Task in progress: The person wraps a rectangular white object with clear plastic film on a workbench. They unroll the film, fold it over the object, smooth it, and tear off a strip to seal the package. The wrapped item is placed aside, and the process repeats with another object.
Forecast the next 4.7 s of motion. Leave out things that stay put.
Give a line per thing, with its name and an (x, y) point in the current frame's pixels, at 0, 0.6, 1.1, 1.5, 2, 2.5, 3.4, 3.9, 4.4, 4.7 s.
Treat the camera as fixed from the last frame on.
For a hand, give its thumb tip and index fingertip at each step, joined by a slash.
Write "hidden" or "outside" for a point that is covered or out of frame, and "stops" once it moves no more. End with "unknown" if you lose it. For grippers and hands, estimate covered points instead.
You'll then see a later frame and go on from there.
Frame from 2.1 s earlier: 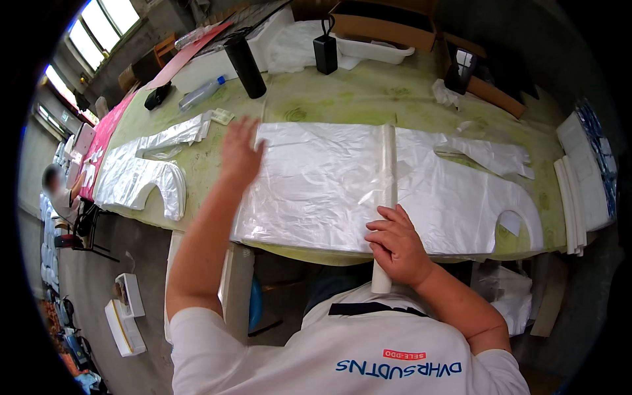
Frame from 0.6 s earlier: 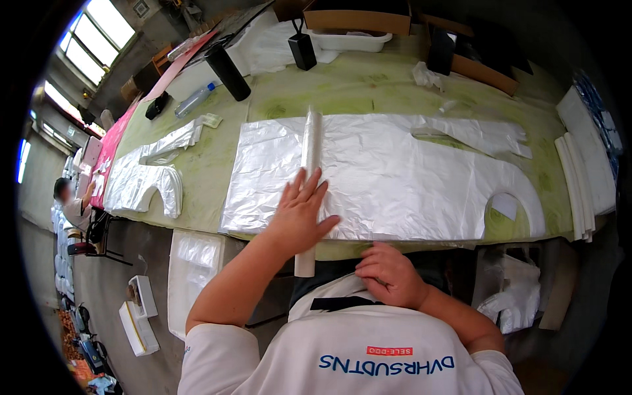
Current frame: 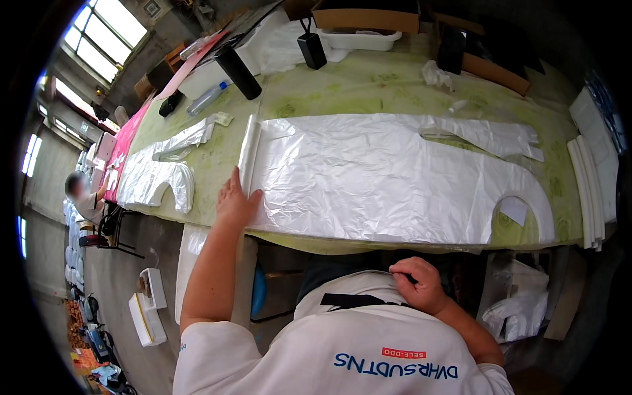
white rolling tube: (243, 183) (328, 182) (408, 214) (412, 219) (412, 228) (401, 216) (457, 291) (416, 184) (430, 156) (430, 156)
thin white plastic apron: (247, 168) (324, 165) (403, 196) (406, 202) (403, 211) (394, 199) (386, 198) (384, 215) (384, 222) (384, 196)
left hand: (258, 193)/(232, 170) (327, 176)/(306, 140) (386, 164)/(382, 139) (387, 139)/(380, 142) (390, 138)/(372, 148) (365, 126)/(363, 135) (379, 164)/(369, 126) (368, 259)/(401, 235) (375, 259)/(402, 244) (376, 227)/(357, 175)
right hand: (396, 277)/(393, 271) (366, 264)/(366, 229) (411, 280)/(422, 236) (420, 287)/(429, 245) (427, 288)/(431, 245) (411, 275)/(429, 228) (469, 352)/(479, 325) (464, 217)/(462, 187) (411, 244)/(401, 220) (385, 205)/(386, 203)

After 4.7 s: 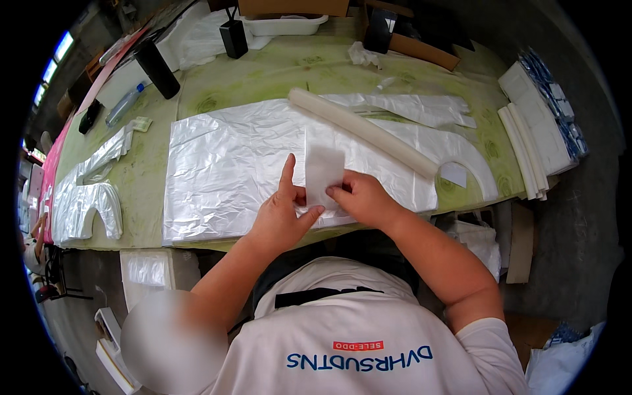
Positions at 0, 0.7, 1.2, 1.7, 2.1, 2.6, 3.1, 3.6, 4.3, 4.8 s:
thin white plastic apron: (324, 180) (328, 192) (333, 197) (333, 189) (338, 180) (338, 176) (330, 167) (331, 251) (288, 254) (149, 298)
left hand: (321, 213)/(291, 162) (335, 226)/(330, 176) (319, 212)/(331, 193) (328, 210)/(323, 170) (345, 219)/(334, 176) (351, 212)/(338, 163) (337, 264)/(335, 235) (327, 237)/(339, 232) (277, 263)/(279, 257) (138, 301)/(140, 298)
right hand: (326, 188)/(326, 187) (333, 203)/(341, 184) (354, 216)/(351, 204) (346, 190)/(353, 191) (344, 180)/(355, 156) (348, 174)/(345, 152) (345, 176)/(344, 148) (343, 256)/(345, 228) (334, 253)/(332, 228) (328, 255)/(322, 240)

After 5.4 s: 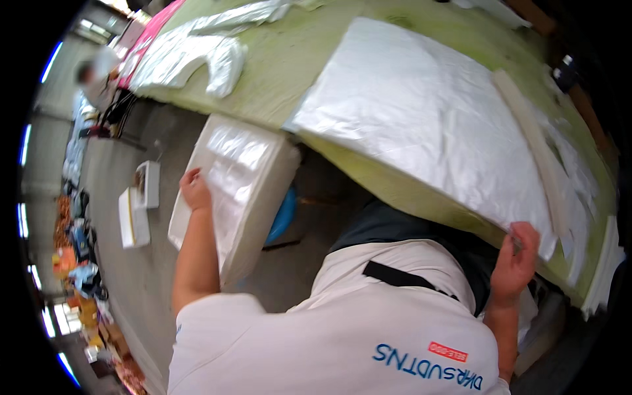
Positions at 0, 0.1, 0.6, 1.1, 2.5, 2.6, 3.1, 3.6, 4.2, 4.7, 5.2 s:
white rolling tube: (536, 148) (536, 148) (531, 164) (487, 174) (469, 161) (469, 161) (469, 161) (469, 161) (469, 161) (471, 167) (456, 160)
thin white plastic apron: (454, 123) (454, 123) (454, 123) (454, 123) (485, 163) (494, 166) (492, 167) (502, 175) (485, 160) (489, 156) (485, 153)
left hand: (195, 177)/(196, 171) (183, 173)/(182, 167) (478, 179)/(498, 168) (504, 211)/(524, 196) (531, 203)/(524, 197) (534, 198)/(528, 193) (530, 200)/(525, 194) (560, 160)/(556, 156) (392, 87)/(389, 63) (466, 170)/(487, 136) (488, 165)/(493, 153)
right hand: (508, 237)/(514, 225) (538, 224)/(548, 205) (527, 239)/(544, 210) (472, 247)/(489, 217) (523, 248)/(530, 239) (541, 247)/(549, 245) (546, 205)/(559, 189) (551, 201)/(572, 187) (582, 247)/(582, 241) (497, 232)/(513, 204) (497, 186)/(503, 167)

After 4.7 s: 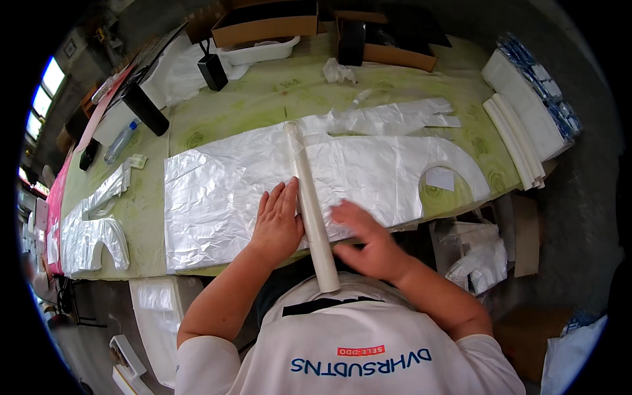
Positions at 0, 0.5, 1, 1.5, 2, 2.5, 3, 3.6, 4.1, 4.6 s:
white rolling tube: (309, 205) (290, 212) (268, 215) (272, 216) (275, 213) (261, 219) (220, 223) (169, 228) (240, 218) (320, 213)
thin white plastic apron: (321, 183) (314, 185) (305, 181) (310, 186) (274, 188) (251, 193) (214, 202) (168, 213) (226, 190) (310, 193)
left hand: (296, 216)/(292, 180) (305, 202)/(303, 189) (277, 220)/(280, 183) (275, 221)/(279, 184) (265, 212)/(260, 184) (261, 215)/(266, 202) (225, 238)/(218, 211) (178, 230)/(151, 208) (238, 208)/(204, 176) (308, 190)/(298, 159)
right hand: (343, 245)/(339, 216) (326, 208)/(318, 192) (322, 142)/(330, 121) (396, 145)/(395, 124) (272, 187)/(262, 156) (271, 251)/(260, 244) (283, 297)/(271, 293) (305, 288)/(295, 285) (297, 283)/(284, 254) (340, 274)/(340, 227)

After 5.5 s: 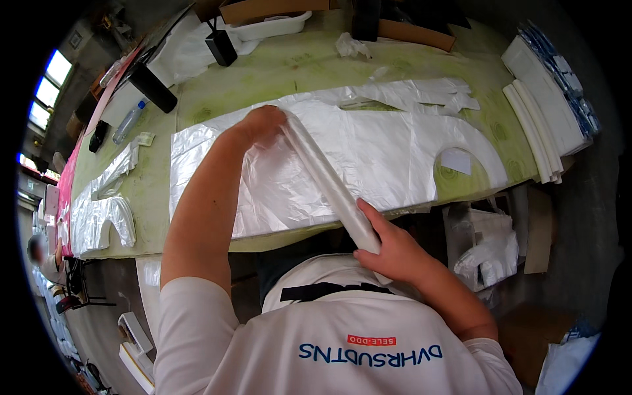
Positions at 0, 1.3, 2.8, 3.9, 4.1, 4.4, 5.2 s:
white rolling tube: (334, 188) (360, 181) (374, 110) stops
thin white plastic apron: (321, 173) (328, 192) (328, 188) (324, 207) (327, 215) (326, 207) (324, 189)
left hand: (284, 127)/(285, 124) (328, 245)/(346, 204) (312, 206)/(306, 169) (331, 235)/(320, 184) (313, 233)/(329, 194) (303, 225)/(322, 200) (317, 195)/(310, 166)
right hand: (362, 257)/(362, 203) (426, 221)/(425, 189) (332, 193)/(337, 189) (339, 223)/(340, 202) (344, 238)/(344, 219) (354, 225)/(341, 210) (337, 191)/(346, 191)

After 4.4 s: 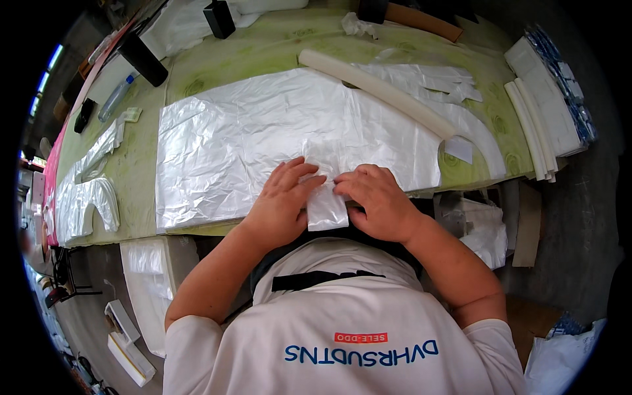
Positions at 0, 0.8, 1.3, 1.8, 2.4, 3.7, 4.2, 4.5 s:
white rolling tube: (380, 89) (380, 89) (380, 89) (380, 89) (380, 89) (381, 88) (350, 150) (348, 154)
thin white plastic apron: (325, 188) (323, 168) (317, 167) (320, 240) (179, 246) hidden hidden hidden
left hand: (299, 206)/(321, 180) (317, 174)/(310, 143) (324, 238)/(320, 222) (304, 227)/(311, 220) (175, 262)/(172, 257) (215, 208)/(211, 199) (368, 171)/(367, 139) (376, 172)/(379, 140)
right hand: (355, 207)/(342, 191) (336, 170)/(345, 171) (337, 178)/(329, 150) (331, 228)/(331, 212) (333, 227)/(330, 218) (431, 139)/(427, 109) (369, 224)/(372, 181) (369, 225)/(372, 192)

